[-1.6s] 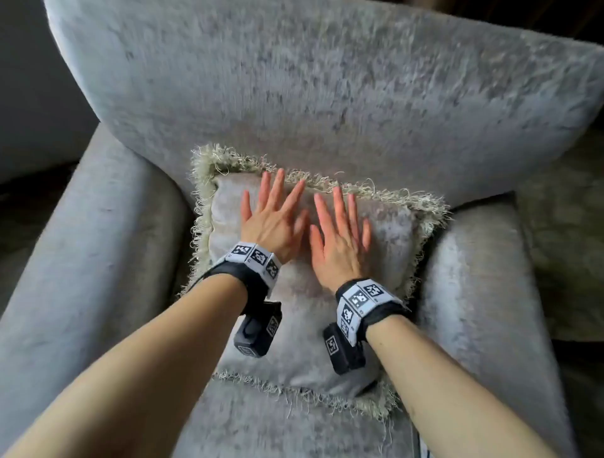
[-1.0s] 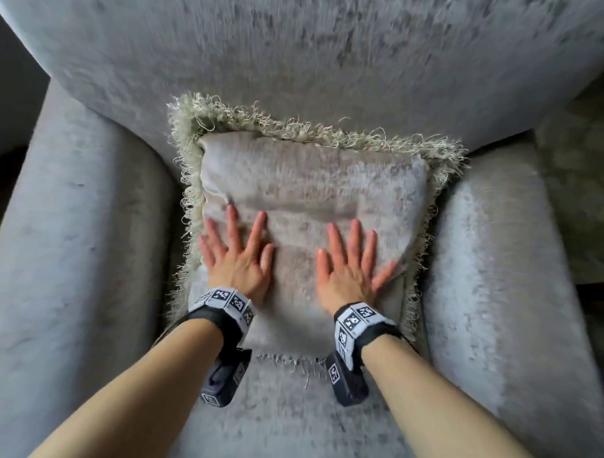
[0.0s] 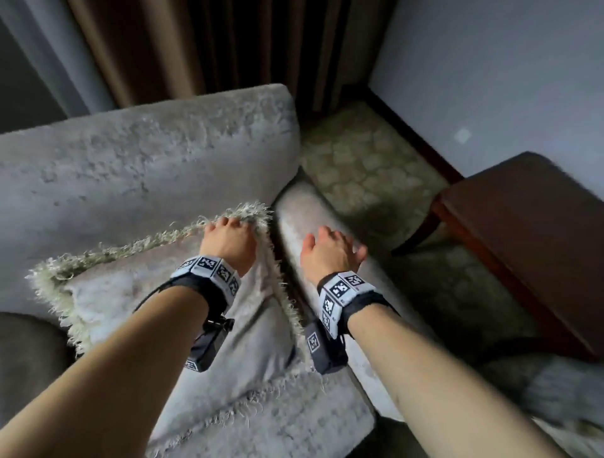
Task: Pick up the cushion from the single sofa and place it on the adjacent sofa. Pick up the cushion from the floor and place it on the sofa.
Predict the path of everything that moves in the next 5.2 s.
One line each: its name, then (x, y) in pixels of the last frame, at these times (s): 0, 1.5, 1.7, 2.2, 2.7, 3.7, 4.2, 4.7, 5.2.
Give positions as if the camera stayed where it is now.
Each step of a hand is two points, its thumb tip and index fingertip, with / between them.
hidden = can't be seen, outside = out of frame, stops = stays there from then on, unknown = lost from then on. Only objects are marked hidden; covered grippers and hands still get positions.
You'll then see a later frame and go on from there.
left hand: (252, 231)/(246, 229) outside outside outside/(522, 436) outside outside outside outside outside
right hand: (313, 236)/(316, 239) outside outside outside outside outside outside outside outside

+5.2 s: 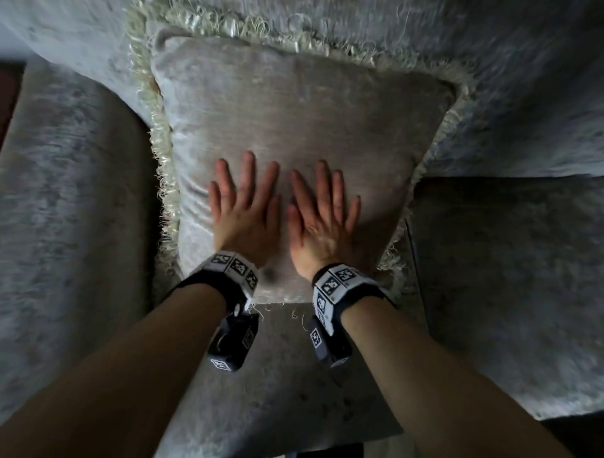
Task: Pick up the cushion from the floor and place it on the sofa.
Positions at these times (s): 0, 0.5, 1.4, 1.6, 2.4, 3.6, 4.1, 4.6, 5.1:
left hand: (274, 198)/(266, 161) (284, 131)/(283, 83) (520, 102)/(541, 54) outside outside outside outside outside outside
right hand: (293, 206)/(300, 170) (297, 141)/(296, 96) (597, 192)/(603, 183) outside outside outside outside outside outside

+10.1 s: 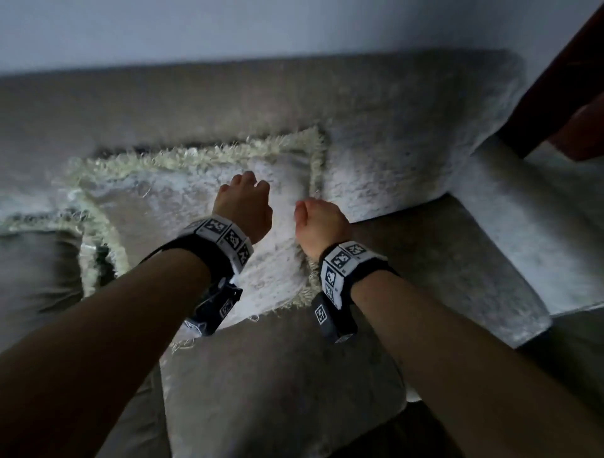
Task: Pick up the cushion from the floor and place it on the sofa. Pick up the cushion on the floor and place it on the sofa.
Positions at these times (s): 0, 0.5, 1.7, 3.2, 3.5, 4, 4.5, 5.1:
left hand: (265, 202)/(260, 189) outside outside unknown
right hand: (300, 201)/(303, 210) outside unknown

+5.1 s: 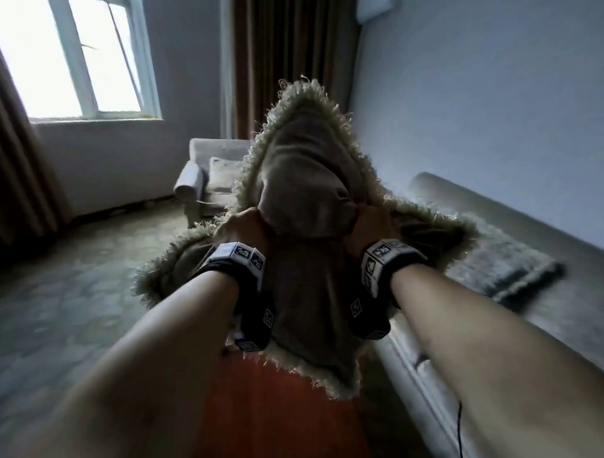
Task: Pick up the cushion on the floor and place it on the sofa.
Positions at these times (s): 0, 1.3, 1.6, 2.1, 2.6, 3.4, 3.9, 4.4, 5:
mauve-grey fringed cushion: (304, 241) outside outside outside outside outside outside outside outside
left hand: (272, 227)/(263, 230) outside/(589, 274) outside outside (598, 361)/outside outside (596, 338)/(560, 334) outside/(583, 341) outside
right hand: (341, 228)/(349, 221) outside outside outside outside outside outside outside outside

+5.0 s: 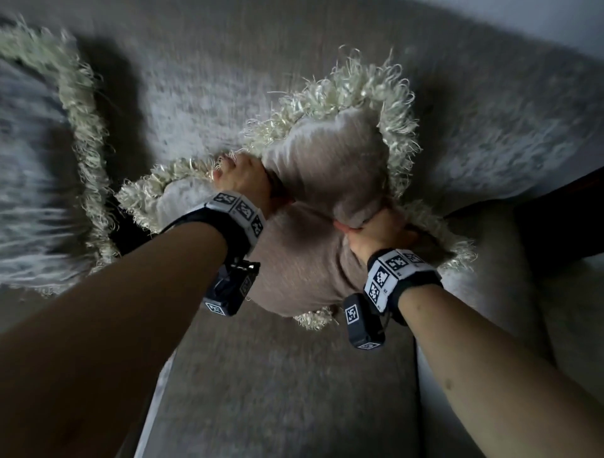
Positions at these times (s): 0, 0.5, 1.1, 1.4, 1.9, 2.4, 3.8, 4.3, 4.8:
mottled grey fringed cushion: (33, 170) (33, 170) (33, 170) (33, 170) (33, 170) (33, 170) outside outside (19, 145)
mauve-grey fringed cushion: (313, 208) (311, 203) (301, 211) stops
left hand: (295, 197)/(251, 165) (294, 196)/(239, 169) outside unknown
right hand: (328, 217)/(366, 210) (332, 224)/(406, 195) (186, 52)/outside outside outside outside outside outside outside

